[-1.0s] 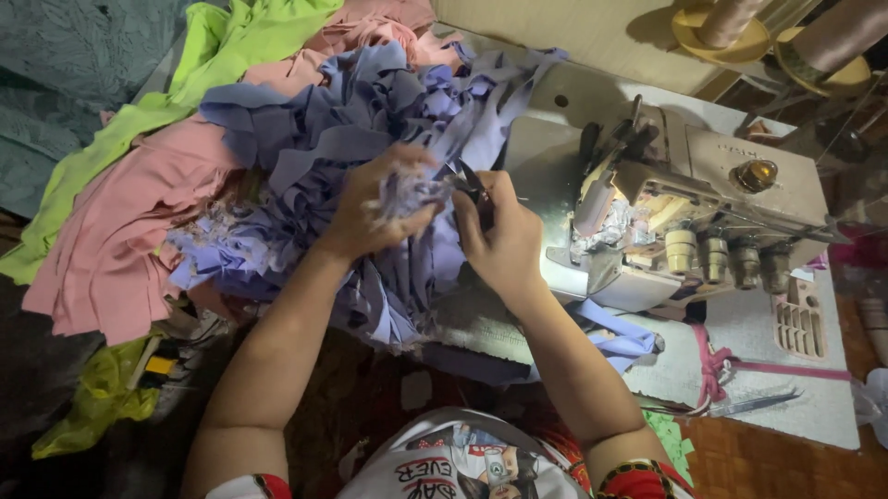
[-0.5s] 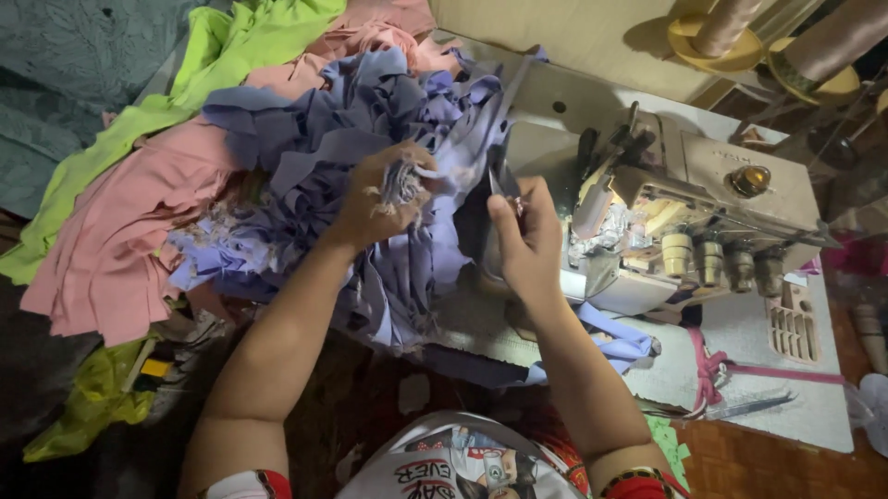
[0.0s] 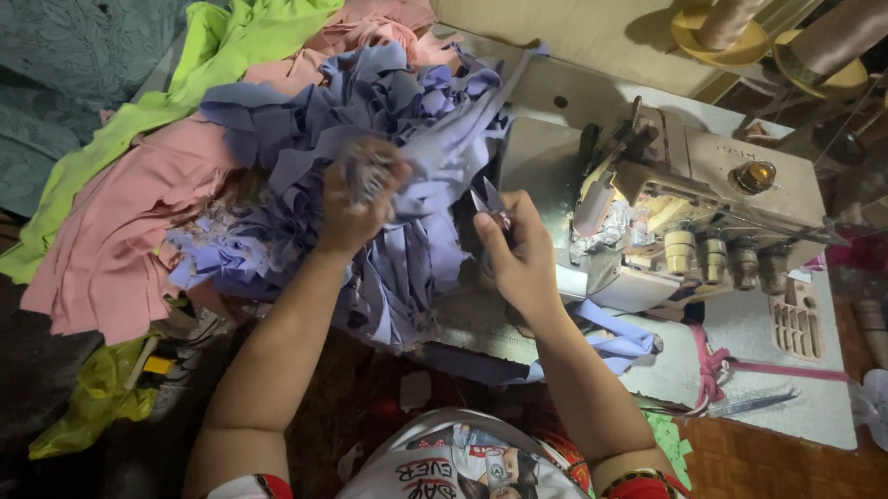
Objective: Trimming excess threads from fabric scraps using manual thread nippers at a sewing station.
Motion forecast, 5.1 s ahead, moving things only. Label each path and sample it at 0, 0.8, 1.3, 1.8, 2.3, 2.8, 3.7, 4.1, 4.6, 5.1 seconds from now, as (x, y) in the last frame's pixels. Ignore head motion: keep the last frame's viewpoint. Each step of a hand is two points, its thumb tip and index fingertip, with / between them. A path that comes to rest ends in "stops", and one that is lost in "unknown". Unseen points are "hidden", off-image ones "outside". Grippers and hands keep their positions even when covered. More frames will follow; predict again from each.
red-handled thread nippers: (494, 208) (721, 340) (706, 346) (690, 353) (674, 360) stops
bunch of lavender fabric strips: (395, 187) (411, 258) (433, 254) (429, 274) (436, 262) (425, 273) (429, 185) (417, 172) (413, 169) (389, 203)
loose lavender fabric strip: (609, 338) (609, 338) (609, 338) (609, 352) (577, 365) (429, 346) hidden hidden hidden hidden
bunch of frayed periwinkle fabric strips: (230, 255) (230, 255) (230, 255) (230, 255) (230, 255) (230, 255) (230, 255) (230, 255) (258, 235) (342, 215)
left hand: (453, 202)/(449, 187) (423, 246)/(427, 229) (441, 247)/(449, 222) (397, 338)/(456, 246) (404, 285)/(441, 273) (422, 298)/(437, 256) (411, 201)/(414, 178) (203, 216)/(173, 202) (248, 242)/(213, 234) (366, 258)/(350, 227)
right hand: (479, 217)/(484, 221) (721, 338)/(721, 332) (677, 330)/(680, 325) (650, 326)/(652, 327) (604, 310)/(614, 307) (410, 334)/(467, 242) (390, 252)/(444, 154) (411, 202)/(423, 204) (393, 216)/(404, 193) (341, 286)/(358, 187)

